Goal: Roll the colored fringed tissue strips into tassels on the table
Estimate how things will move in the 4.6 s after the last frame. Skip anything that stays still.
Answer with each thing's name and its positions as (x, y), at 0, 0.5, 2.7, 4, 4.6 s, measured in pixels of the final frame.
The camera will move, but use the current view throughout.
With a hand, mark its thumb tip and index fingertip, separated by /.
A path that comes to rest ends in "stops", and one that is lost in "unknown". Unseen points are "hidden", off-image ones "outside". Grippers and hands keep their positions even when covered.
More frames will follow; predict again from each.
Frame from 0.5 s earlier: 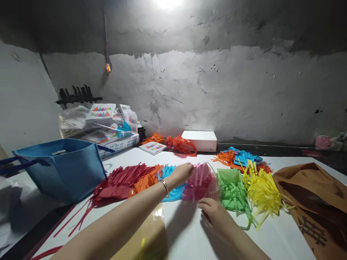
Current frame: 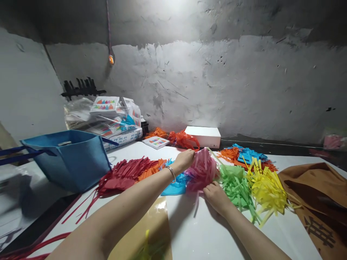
stack of pink fringed tissue: (202, 172) (204, 181) (200, 182) stops
left hand: (196, 159)/(195, 156) (200, 172)/(198, 170) unknown
right hand: (202, 195)/(206, 194) (212, 188)/(207, 182) (212, 213)/(207, 215) (207, 203)/(206, 208) (202, 207)/(202, 214)

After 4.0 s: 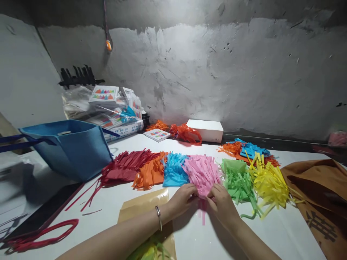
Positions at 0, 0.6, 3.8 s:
stack of pink fringed tissue: (203, 176) (203, 176) (206, 182)
left hand: (198, 197)/(197, 199) (197, 198)/(197, 202) (203, 191)/(202, 195)
right hand: (208, 196)/(207, 200) (203, 199)/(204, 205) outside/(234, 257)

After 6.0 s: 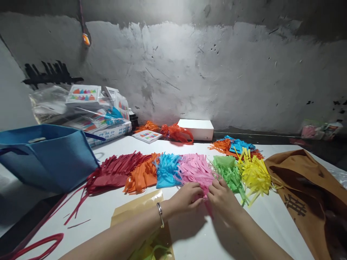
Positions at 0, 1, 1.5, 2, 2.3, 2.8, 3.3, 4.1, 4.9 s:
pink fringed tissue sheet: (204, 191) outside outside outside outside outside outside outside outside
left hand: (204, 199)/(202, 201) (209, 162)/(205, 160) outside outside outside outside outside outside outside

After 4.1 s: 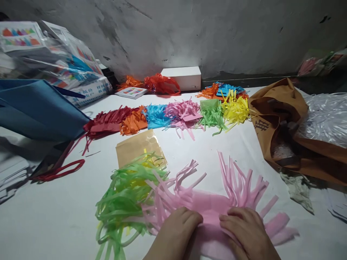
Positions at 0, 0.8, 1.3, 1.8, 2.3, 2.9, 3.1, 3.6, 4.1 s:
pink fringed tissue sheet: (210, 218) (212, 211) (209, 211) (206, 209) (209, 213) (204, 211) (205, 212) (206, 210) (209, 214)
left hand: (195, 224)/(203, 226) (201, 212)/(207, 209) (193, 212)/(195, 221) (192, 205)/(196, 212) (202, 214)/(199, 223) (195, 209)/(197, 217) (198, 212)/(202, 217) (200, 212)/(205, 216) (196, 210)/(202, 221)
right hand: (226, 231)/(220, 227) (225, 221)/(214, 218) (229, 212)/(225, 222) (224, 215)/(211, 215) (228, 223)/(214, 220) (216, 213)/(208, 217) (213, 212)/(208, 217) (220, 212)/(211, 216) (227, 218)/(215, 220)

